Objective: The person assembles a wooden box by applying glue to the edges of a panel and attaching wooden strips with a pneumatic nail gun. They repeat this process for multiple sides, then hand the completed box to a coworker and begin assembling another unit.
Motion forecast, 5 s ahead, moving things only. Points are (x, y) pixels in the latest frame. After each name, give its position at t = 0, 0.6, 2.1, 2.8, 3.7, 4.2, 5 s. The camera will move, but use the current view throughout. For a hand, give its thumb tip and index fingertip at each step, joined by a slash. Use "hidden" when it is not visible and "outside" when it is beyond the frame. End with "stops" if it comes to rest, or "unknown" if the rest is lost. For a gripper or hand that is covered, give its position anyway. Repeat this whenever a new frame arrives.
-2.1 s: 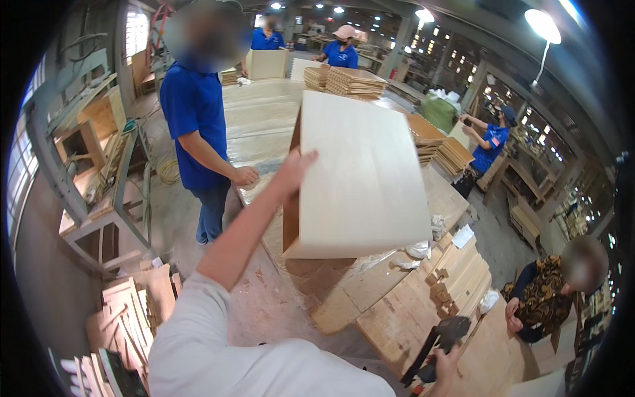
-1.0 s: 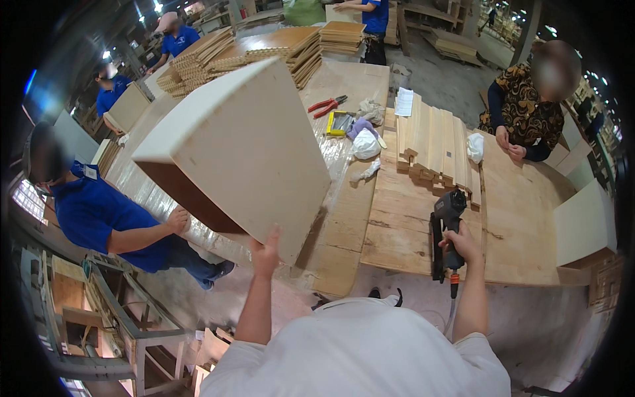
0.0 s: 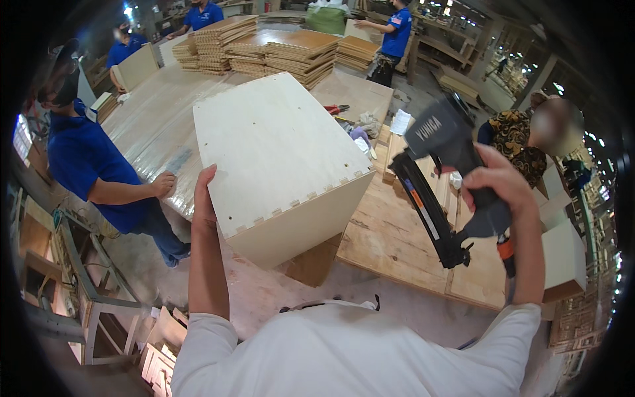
pale wooden drawer box: (281, 167) (263, 169) (254, 168) (239, 171) (248, 173) (257, 136) (234, 151)
gray pneumatic nail gun: (449, 174) (416, 158) (373, 168) (313, 178) (433, 210) (421, 243) (417, 238)
left hand: (213, 165)/(231, 163) (215, 166)/(229, 161) (220, 158)/(236, 157) (225, 154)/(242, 153) (214, 159)/(232, 159) (262, 136)/(260, 132) (153, 162)/(142, 157)
right hand: (470, 181)/(453, 163) (431, 160)/(418, 148) (399, 183)/(386, 163) (344, 199)/(334, 179) (448, 224)/(442, 187) (419, 246)/(422, 236) (417, 240)/(418, 232)

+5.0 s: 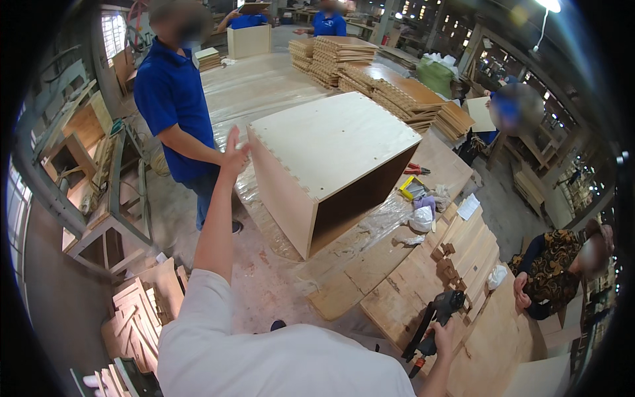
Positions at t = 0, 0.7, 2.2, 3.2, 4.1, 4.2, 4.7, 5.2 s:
pale wooden drawer box: (327, 171) (362, 200) (348, 193) (313, 193) (376, 200) (365, 191) (343, 156) (355, 204)
gray pneumatic nail gun: (437, 323) (506, 266) (443, 229) (376, 224) (440, 321) stops
small white glue bag: (410, 240) (410, 240) (410, 240) (410, 240) (410, 240) (410, 240) (413, 242) (440, 266)
left hand: (249, 138)/(240, 127) (319, 254)/(310, 247) (319, 256)/(312, 248) (299, 268)/(291, 256) (278, 236)/(285, 220) (267, 222)/(276, 208) (253, 131)/(267, 127) (259, 158)/(264, 181)
right hand: (435, 324)/(440, 318) (524, 268)/(517, 252) (460, 241)/(458, 229) (399, 247)/(399, 227) (427, 325)/(444, 316) (428, 322)/(446, 314) (409, 236)/(410, 247) (433, 268)/(434, 267)

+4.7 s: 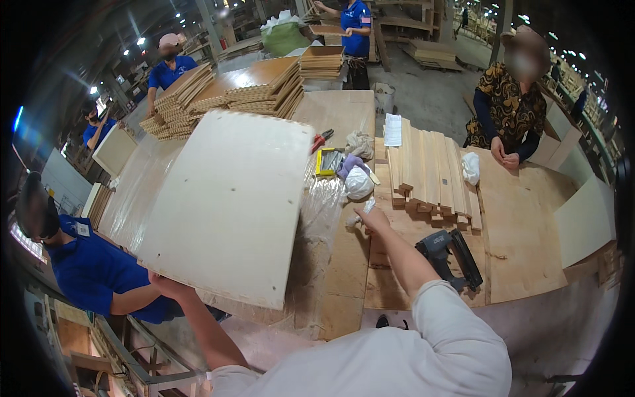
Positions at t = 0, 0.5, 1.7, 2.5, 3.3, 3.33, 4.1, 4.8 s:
pale wooden drawer box: (233, 208) (278, 242) (284, 249) stops
small white glue bag: (363, 211) (406, 210) (407, 263) (417, 250) (431, 271) (430, 270) (395, 277) (261, 300)
left hand: (151, 265)/(157, 250) (168, 296)/(191, 305) (407, 271)/(401, 268) (413, 274)/(406, 265) (424, 280)/(421, 277) (423, 280)/(421, 277) (389, 277)/(395, 273) (307, 376)/(305, 375)
right hand: (355, 210)/(365, 216) (400, 217)/(401, 214) (413, 269)/(407, 264) (415, 260)/(406, 250) (425, 276)/(406, 265) (424, 276)/(405, 266) (399, 271)/(382, 268) (266, 288)/(258, 281)

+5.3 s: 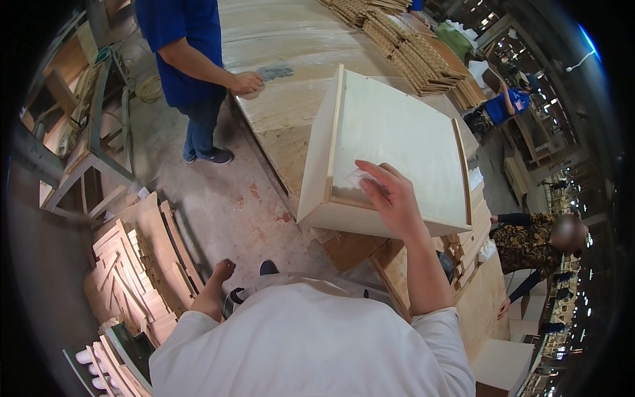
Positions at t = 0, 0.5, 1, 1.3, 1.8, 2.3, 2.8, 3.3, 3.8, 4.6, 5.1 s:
small white glue bag: (361, 180) (350, 176) (348, 183) (376, 192) (444, 210) (478, 219) (479, 219) (490, 222) (439, 197) (428, 200) (428, 200)
left hand: (237, 262)/(235, 263) (241, 263)/(240, 264) (240, 264)/(239, 264) (242, 264)/(240, 263) (257, 264)/(254, 261) (274, 264)/(272, 262) (273, 263)/(272, 261) (271, 261)/(269, 258) (274, 266)/(269, 264) (284, 272)/(279, 272) (260, 221)/(256, 220)
right hand: (367, 183)/(360, 164) (363, 177)/(355, 165) (361, 184)/(352, 173) (384, 191)/(377, 182) (446, 208)/(442, 201) (476, 217)/(474, 213) (477, 217)/(474, 214) (486, 223)/(485, 217) (437, 195)/(435, 195) (453, 202)/(463, 205) (454, 203)/(458, 207)

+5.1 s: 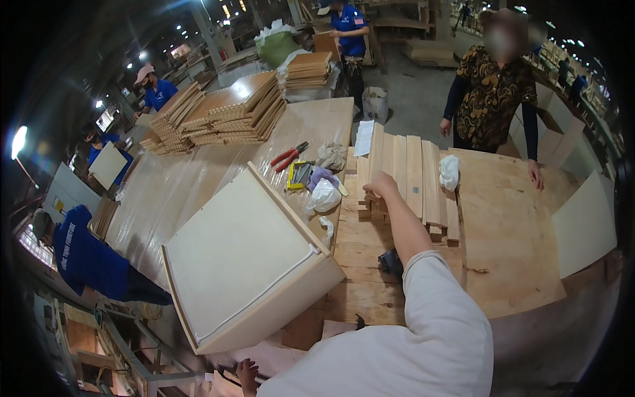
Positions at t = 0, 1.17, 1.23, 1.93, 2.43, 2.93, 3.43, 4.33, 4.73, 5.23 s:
pale wooden drawer box: (248, 260) (248, 260) (248, 260) (248, 260) (248, 260) (229, 274) (233, 273) (222, 288) (230, 291) (228, 287)
gray pneumatic nail gun: (391, 263) (391, 263) (391, 263) (391, 263) (391, 263) (391, 263) (391, 263) (416, 270) (414, 267) (344, 311)
wooden strip: (385, 167) (228, 313) (229, 315) (235, 292) (241, 306) (220, 321) (227, 323) (209, 338) (215, 341) (222, 332)
left hand: (246, 358)/(248, 357) (211, 335)/(207, 312) (215, 341)/(212, 319) (240, 301)/(229, 284) (243, 317)/(231, 303) (214, 336)/(202, 321) (202, 341)/(194, 333) (262, 349)/(252, 332) (267, 345)/(258, 328) (270, 335)/(260, 318)
right hand: (363, 189)/(376, 182) (254, 298)/(221, 294) (263, 296)/(229, 293) (265, 273)/(253, 271) (271, 291)/(259, 287) (253, 327)/(237, 319) (286, 321)/(281, 313) (407, 285)/(418, 249) (413, 273)/(411, 251) (363, 327)/(361, 325)

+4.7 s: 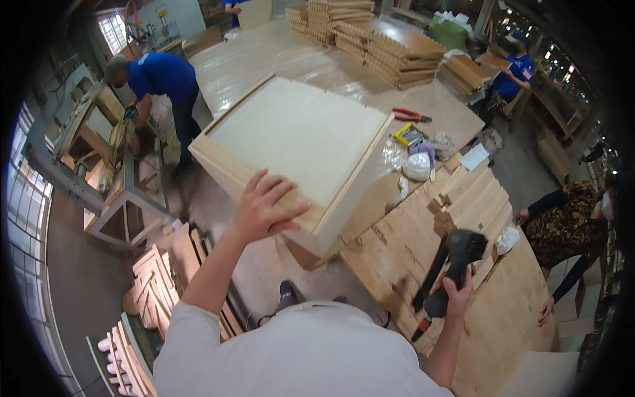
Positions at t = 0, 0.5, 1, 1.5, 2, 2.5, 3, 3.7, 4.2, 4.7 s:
pale wooden drawer box: (296, 161) (311, 160) (316, 156) (318, 152) (324, 152) (337, 152) (333, 153) (336, 155) stops
gray pneumatic nail gun: (449, 273) (393, 256) (389, 255) (385, 257) (402, 262) (402, 261) (391, 256) (389, 251) (373, 247) (376, 245)
wooden strip: (256, 185) (275, 182) (276, 182) (276, 182) (285, 181) (325, 169) (322, 169) (335, 167) (332, 165) (344, 161)
left hand: (298, 227)/(307, 206) (310, 221)/(318, 200) (310, 219)/(314, 199) (311, 220)/(311, 199) (323, 212)/(319, 193) (346, 184)/(363, 175) (345, 183)/(361, 177) (351, 177)/(364, 168) (326, 177)/(339, 169) (335, 173)/(345, 160)
right hand: (443, 277)/(453, 261) (383, 281)/(381, 279) (373, 279)/(371, 276) (369, 281)/(368, 279) (377, 283)/(373, 280) (369, 271)/(369, 267) (365, 261)/(361, 260) (364, 254)/(364, 253) (349, 251)/(351, 249) (361, 246)/(359, 246)

